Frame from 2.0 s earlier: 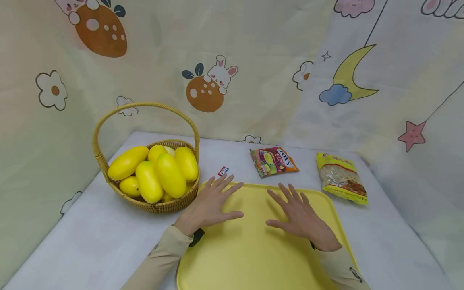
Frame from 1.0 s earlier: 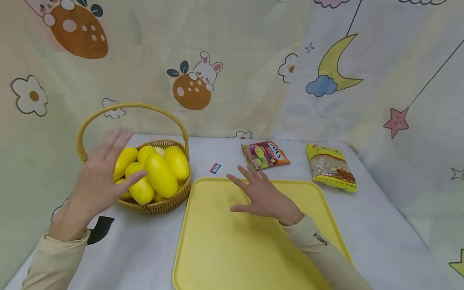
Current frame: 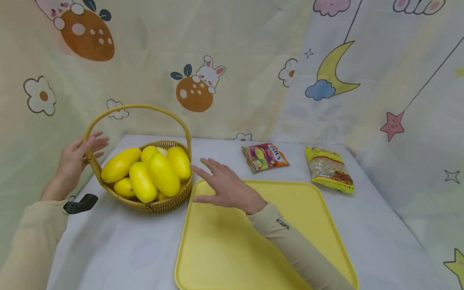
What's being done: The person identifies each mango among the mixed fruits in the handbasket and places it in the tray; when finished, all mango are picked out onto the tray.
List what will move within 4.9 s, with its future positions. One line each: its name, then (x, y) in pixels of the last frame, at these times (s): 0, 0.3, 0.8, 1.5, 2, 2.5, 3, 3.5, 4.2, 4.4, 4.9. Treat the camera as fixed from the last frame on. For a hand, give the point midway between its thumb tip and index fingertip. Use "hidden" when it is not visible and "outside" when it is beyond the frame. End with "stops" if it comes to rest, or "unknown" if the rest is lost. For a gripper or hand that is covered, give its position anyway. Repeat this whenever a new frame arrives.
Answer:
yellow mango: (165, 175) (165, 175) (165, 175) (160, 169) (159, 168) (183, 158) (199, 174) (198, 191) (189, 196) stops
right hand: (193, 184) (188, 185) (169, 177) (151, 172) (155, 169) (183, 153) (202, 166) (200, 184) (195, 183) (195, 179) (182, 163)

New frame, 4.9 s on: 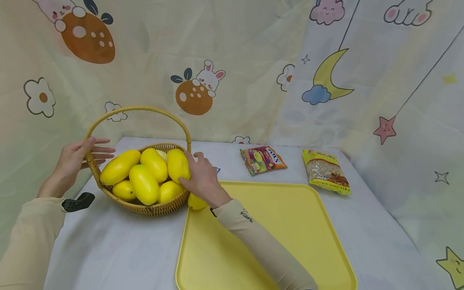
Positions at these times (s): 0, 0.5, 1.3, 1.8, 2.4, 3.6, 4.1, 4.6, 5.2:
yellow mango: (178, 166) (175, 163) (175, 161) (178, 164) (216, 169) (221, 191) (221, 191) (223, 193) (226, 195)
right hand: (183, 165) (170, 163) (170, 165) (174, 166) (215, 169) (220, 190) (219, 189) (203, 177) (149, 174)

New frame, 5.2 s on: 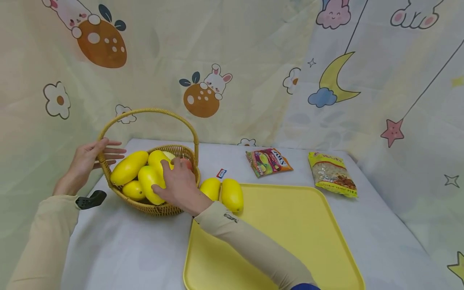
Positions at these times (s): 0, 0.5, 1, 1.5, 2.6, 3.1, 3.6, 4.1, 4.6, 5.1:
yellow mango: (150, 184) (147, 181) (147, 181) (169, 176) (251, 184) (254, 191) (253, 197) (248, 200) stops
right hand: (158, 175) (144, 180) (146, 181) (168, 174) (251, 179) (255, 187) (253, 185) (247, 180) (204, 175) (170, 166)

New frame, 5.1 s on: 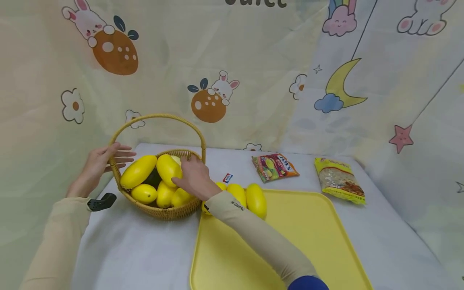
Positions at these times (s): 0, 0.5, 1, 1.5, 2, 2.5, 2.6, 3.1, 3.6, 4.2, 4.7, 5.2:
yellow mango: (169, 170) (166, 167) (165, 167) (165, 166) (183, 170) (230, 177) (239, 178) (272, 185) (275, 194) (274, 198) (277, 202) (277, 202)
right hand: (178, 170) (166, 168) (166, 166) (167, 167) (185, 170) (232, 178) (241, 179) (274, 186) (279, 196) (278, 201) (271, 190) (228, 177)

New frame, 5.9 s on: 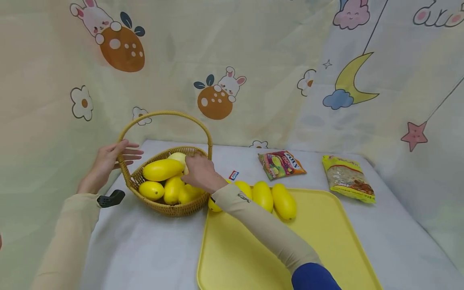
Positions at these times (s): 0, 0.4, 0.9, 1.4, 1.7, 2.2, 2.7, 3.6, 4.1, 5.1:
yellow mango: (162, 170) (162, 170) (157, 170) (157, 170) (159, 170) (166, 168) (186, 171) (250, 175) (276, 181) (302, 193)
right hand: (185, 173) (171, 166) (160, 170) (156, 172) (159, 171) (167, 169) (188, 171) (250, 176) (278, 181) (307, 196)

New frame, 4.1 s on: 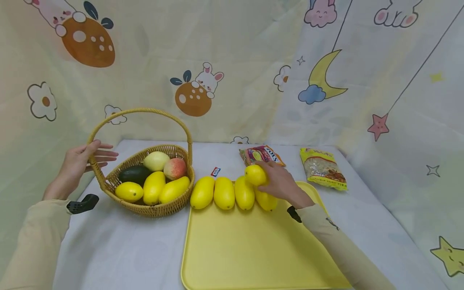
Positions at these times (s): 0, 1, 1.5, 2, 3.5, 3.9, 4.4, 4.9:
yellow mango: (257, 175) (282, 186) (281, 188) (284, 194) stops
right hand: (259, 175) (286, 188) (286, 191) (280, 184) (171, 186) (168, 189) (165, 193) (165, 199)

